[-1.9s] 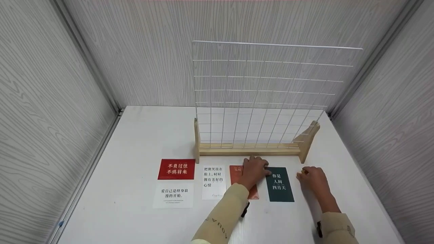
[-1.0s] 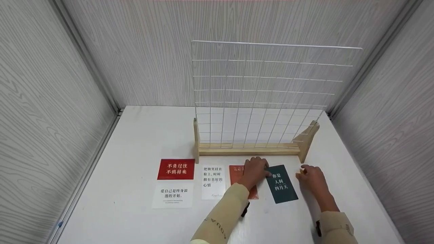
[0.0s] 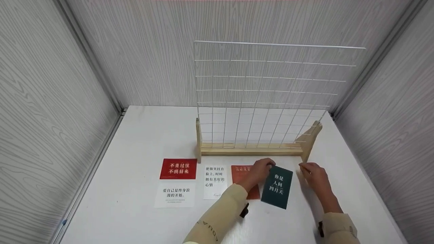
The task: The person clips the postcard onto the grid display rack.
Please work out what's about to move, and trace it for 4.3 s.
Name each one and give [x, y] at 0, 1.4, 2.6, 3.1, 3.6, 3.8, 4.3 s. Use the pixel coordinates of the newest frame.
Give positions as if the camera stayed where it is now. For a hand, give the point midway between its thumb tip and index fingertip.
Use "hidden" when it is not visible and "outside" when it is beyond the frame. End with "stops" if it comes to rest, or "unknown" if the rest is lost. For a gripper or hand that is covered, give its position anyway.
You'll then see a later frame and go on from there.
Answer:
dark green postcard: [277, 186] [277, 178] [264, 165] [256, 159] [249, 152] [246, 149] [239, 140]
yellow clothespin: [304, 169] [302, 167] [295, 157] [289, 151] [286, 141] [284, 138] [277, 130]
left hand: [271, 161] [267, 155] [252, 145] [244, 141] [236, 134] [232, 131] [224, 121]
right hand: [297, 162] [297, 157] [293, 150] [287, 142] [285, 134] [282, 130] [273, 123]

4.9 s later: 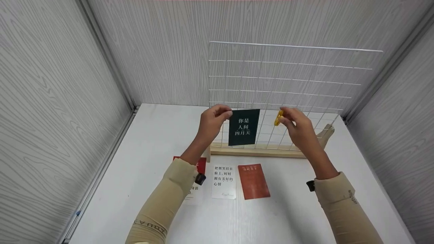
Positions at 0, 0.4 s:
yellow clothespin: [279, 118] [272, 111]
right hand: [277, 112] [271, 105]

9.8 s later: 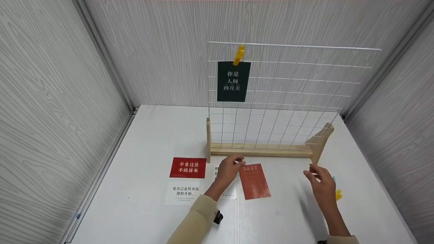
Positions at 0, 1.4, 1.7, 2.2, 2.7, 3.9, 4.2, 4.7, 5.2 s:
orange-red postcard: [254, 181] [254, 181] [255, 181] [255, 181] [256, 180] [261, 180] [262, 178] [266, 170] [274, 157]
light blue clothespin: [326, 192] [326, 192] [322, 189] [320, 188] [316, 184] [307, 175] [306, 170] [303, 161] [303, 148]
left hand: [242, 156] [239, 164] [240, 164] [241, 162] [242, 159] [249, 158] [250, 156] [255, 149] [263, 137]
right hand: [304, 164] [315, 185] [315, 186] [313, 186] [309, 180] [303, 168] [302, 164] [301, 154] [303, 141]

